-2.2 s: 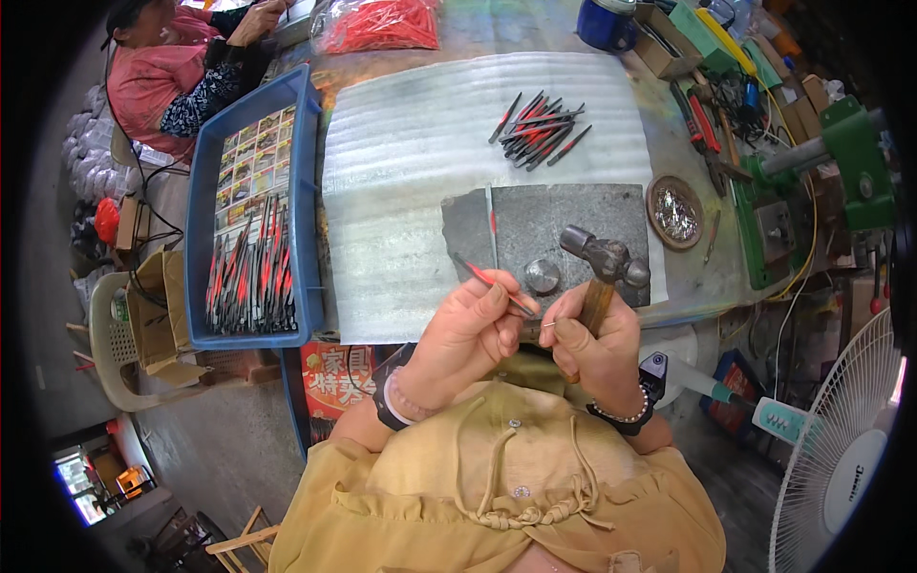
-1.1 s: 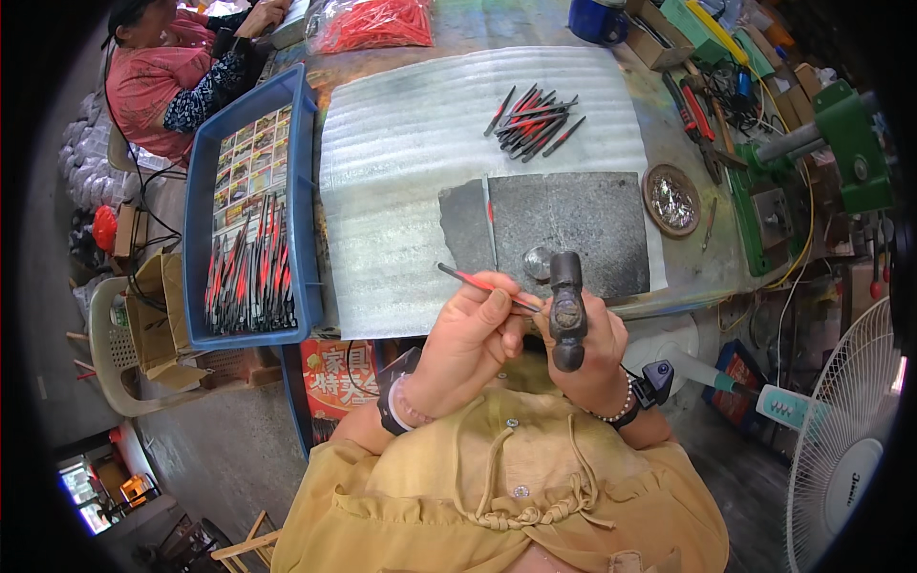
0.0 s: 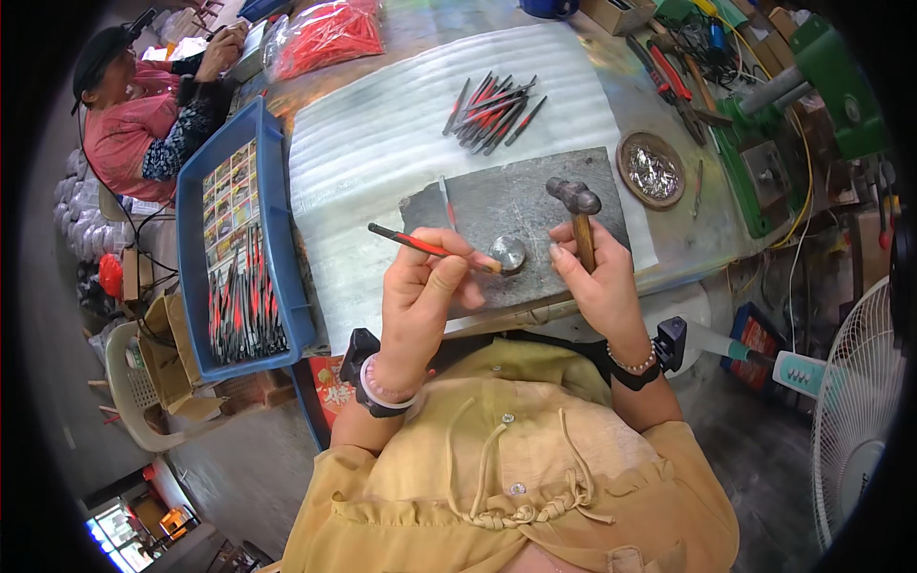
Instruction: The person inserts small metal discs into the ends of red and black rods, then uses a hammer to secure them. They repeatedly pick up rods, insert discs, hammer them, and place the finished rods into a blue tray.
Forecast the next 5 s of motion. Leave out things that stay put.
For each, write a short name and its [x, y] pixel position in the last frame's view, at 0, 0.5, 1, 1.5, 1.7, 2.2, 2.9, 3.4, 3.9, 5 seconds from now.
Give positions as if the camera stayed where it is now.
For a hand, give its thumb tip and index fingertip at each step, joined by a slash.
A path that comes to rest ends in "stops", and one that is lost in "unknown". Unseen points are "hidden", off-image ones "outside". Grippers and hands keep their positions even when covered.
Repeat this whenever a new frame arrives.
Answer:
ball-peen hammer with wooden handle: [577, 208] [540, 141] outside hidden hidden hidden hidden [558, 208] [566, 194] [571, 91]
red and black rod: [433, 249] [387, 215] hidden hidden hidden hidden hidden [352, 293] [442, 250] [415, 236]
left hand: [456, 253]/[463, 247] [421, 231]/[425, 221] [412, 216]/[417, 207] [422, 222]/[430, 213] [428, 224]/[437, 215] [421, 220]/[432, 211] [382, 205]/[391, 189] [363, 293]/[369, 284] [465, 256]/[471, 253] [449, 271]/[444, 259]
right hand: [553, 249]/[555, 231] [527, 202]/[526, 205] [353, 92]/[358, 89] [228, 137]/[236, 136] [252, 176]/[256, 169] [251, 195]/[270, 197] [140, 268]/[143, 240] [540, 258]/[533, 248] [552, 236]/[548, 226] [539, 131]/[540, 131]

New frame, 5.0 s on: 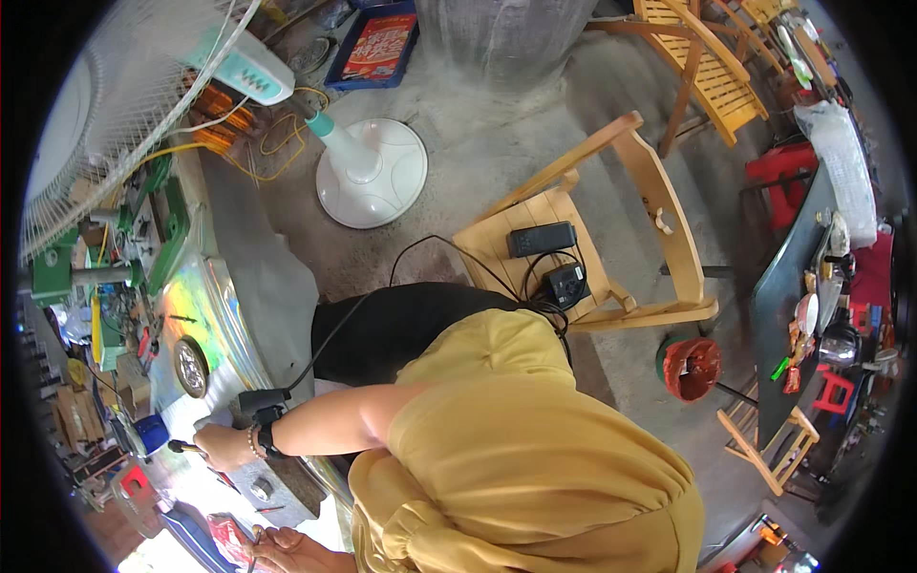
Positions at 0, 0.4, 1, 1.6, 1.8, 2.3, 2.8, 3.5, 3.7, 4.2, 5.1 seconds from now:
ball-peen hammer with wooden handle: [182, 447] [180, 450] [182, 454] [198, 449] [201, 436] [230, 452] [252, 475] [221, 446] [221, 448] [223, 452] [228, 498]
red and black rod: [254, 556] hidden hidden hidden [305, 568] [297, 545] [285, 530] [269, 505] [269, 504] [269, 509] hidden
left hand: [270, 534]/[273, 529] [250, 529]/[239, 524] [251, 532]/[245, 527] [277, 556]/[263, 553] [304, 563]/[300, 559] [295, 538]/[290, 535] [280, 523]/[281, 517] [263, 496]/[263, 491] [263, 496]/[264, 490] [264, 497]/[264, 493] [265, 485]/[256, 489]
right hand: [211, 456]/[213, 451] [210, 460]/[211, 456] [205, 460]/[206, 456] [220, 456]/[224, 453] [227, 448]/[235, 440] [259, 465]/[248, 451] [269, 475]/[253, 468] [245, 458]/[243, 453] [244, 460]/[244, 455] [243, 462]/[241, 458] [248, 506]/[235, 501]

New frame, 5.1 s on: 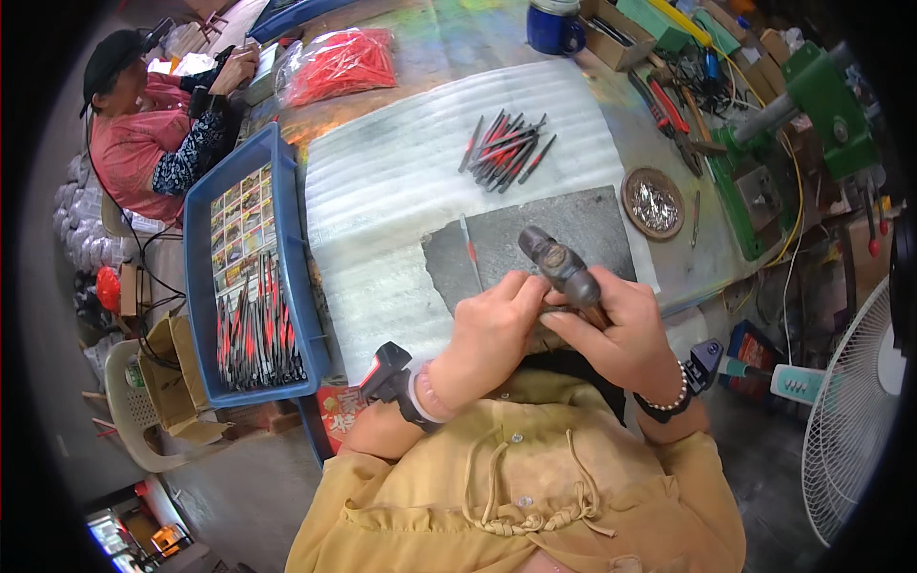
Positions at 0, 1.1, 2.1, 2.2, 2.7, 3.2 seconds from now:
ball-peen hammer with wooden handle: [563, 271] [626, 306] [608, 312] [648, 293] [582, 281] [572, 281]
left hand: [537, 306]/[541, 296] [535, 298]/[540, 292] [533, 295]/[540, 287] [540, 295]/[540, 286] [476, 291]/[508, 299] [490, 310]/[515, 313]
right hand: [554, 321]/[559, 287] [636, 364]/[639, 300] [633, 371]/[638, 302] [647, 364]/[661, 292] [563, 345]/[556, 331] [556, 344]/[558, 351]

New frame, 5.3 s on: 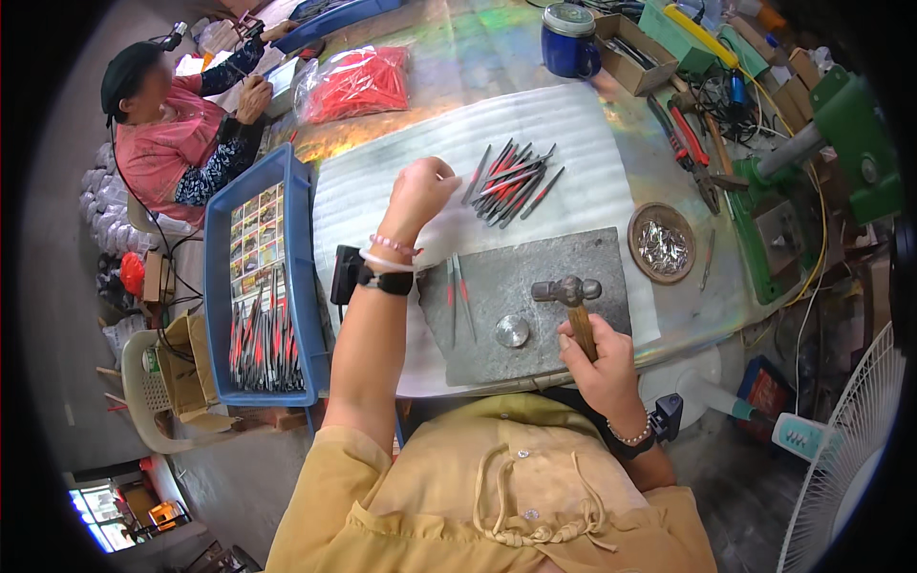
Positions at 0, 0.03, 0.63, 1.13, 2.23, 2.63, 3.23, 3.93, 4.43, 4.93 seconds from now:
ball-peen hammer with wooden handle: [570, 301] [571, 301] [570, 295] [698, 228] [701, 196] [702, 240] [568, 337] [572, 346] [571, 359] [636, 294]
red and black rod: [476, 175] [476, 175] [452, 166] [414, 344] [420, 380] [422, 390] [448, 381] [456, 387] [454, 387] [416, 379]
left hand: [455, 180]/[445, 178] [458, 178]/[447, 177] [445, 181]/[442, 183] [399, 338]/[391, 337] [479, 390]/[487, 380] [460, 391]/[471, 383] [463, 377]/[485, 372] [466, 377]/[491, 377] [466, 377]/[491, 376] [417, 368]/[437, 361]
right hand: [565, 340]/[566, 331] [565, 340]/[566, 331] [565, 334]/[568, 326] [683, 260]/[689, 251] [678, 236]/[680, 237] [668, 292]/[672, 285] [517, 396]/[524, 404] [512, 394]/[522, 386] [508, 390]/[518, 383] [597, 356]/[601, 333]

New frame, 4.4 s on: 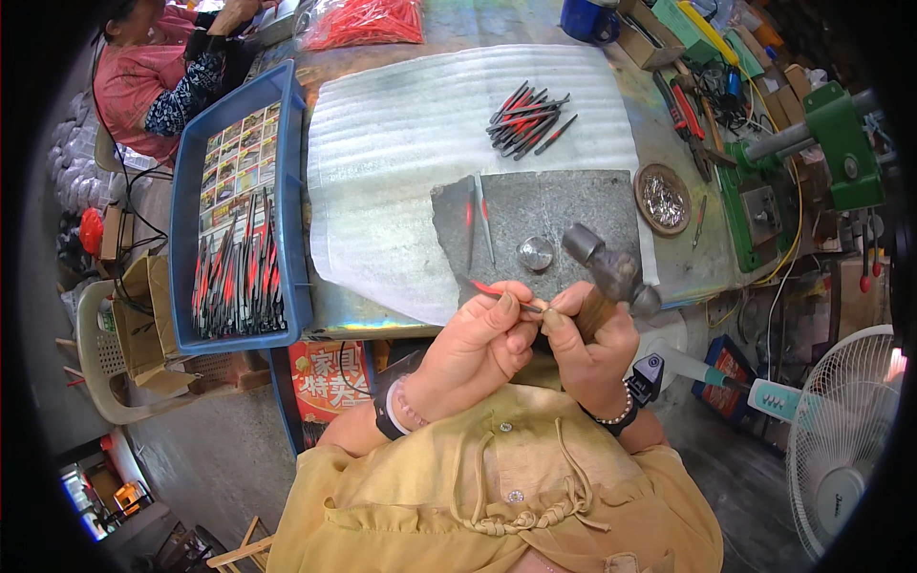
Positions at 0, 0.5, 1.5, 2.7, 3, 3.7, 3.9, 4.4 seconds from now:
ball-peen hammer with wooden handle: [610, 276] [668, 220] [586, 226] [577, 229] [575, 229] [565, 252] [622, 246] [616, 283]
red and black rod: [502, 297] [454, 284] [474, 249] [508, 236] [520, 255] hidden hidden hidden
left hand: [498, 296]/[525, 295] [440, 287]/[462, 279] [501, 267]/[507, 267] [528, 250]/[532, 249] [530, 257]/[537, 254] [552, 294]/[550, 270] [546, 272]/[553, 262] [543, 268]/[553, 261]
right hand: [543, 311]/[553, 303] [631, 278]/[631, 258] [579, 263]/[576, 257] [576, 267]/[577, 259] [574, 268]/[576, 260] [563, 288]/[573, 260] [615, 304]/[629, 256] [631, 352]/[637, 288]

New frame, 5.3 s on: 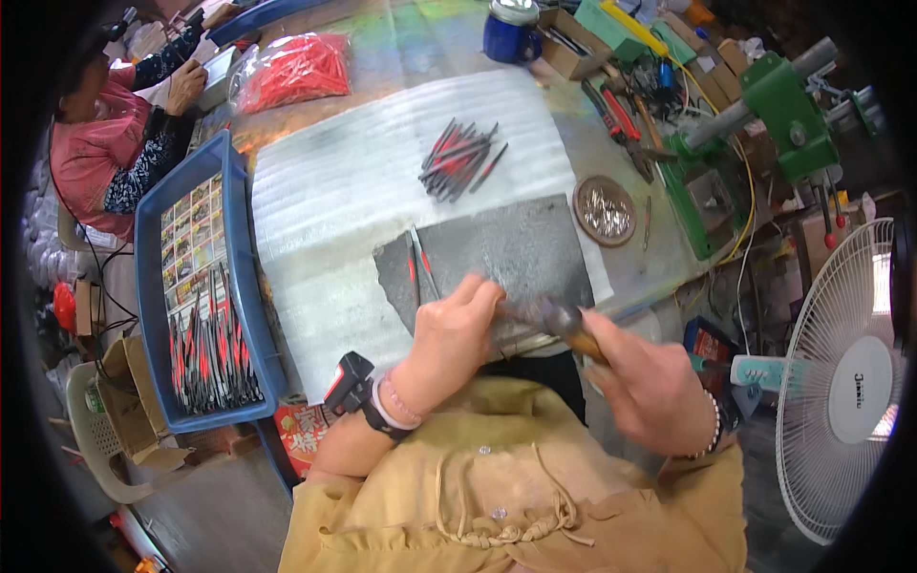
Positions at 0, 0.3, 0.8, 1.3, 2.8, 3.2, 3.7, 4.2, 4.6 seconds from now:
ball-peen hammer with wooden handle: [553, 318] [588, 301] [515, 277] [553, 260] [590, 203] [689, 136] [608, 174] [585, 168] [610, 166]
red and black rod: hidden [429, 286] [420, 311] [420, 309] [412, 276] stops
red and black rod: hidden hidden [460, 153] [460, 153] [460, 153] [450, 157] [419, 159] [466, 338] [450, 353]
small metal insert: hidden [485, 321] [482, 331] [479, 342] hidden hidden hidden hidden hidden
left hand: [479, 310]/[500, 295] [443, 290]/[469, 303] [440, 316]/[465, 326] [430, 312]/[460, 320] [396, 205]/[389, 193] [423, 179]/[413, 174] [393, 159]/[386, 159] [410, 358]/[405, 346] [419, 363]/[429, 353]
right hand: [602, 376]/[592, 322] [566, 361]/[561, 335] [500, 350]/[500, 352] [529, 321]/[528, 327] [586, 249]/[577, 247] [673, 191]/[663, 188] [617, 207]/[618, 199] [599, 199]/[606, 197] [616, 197]/[619, 200]

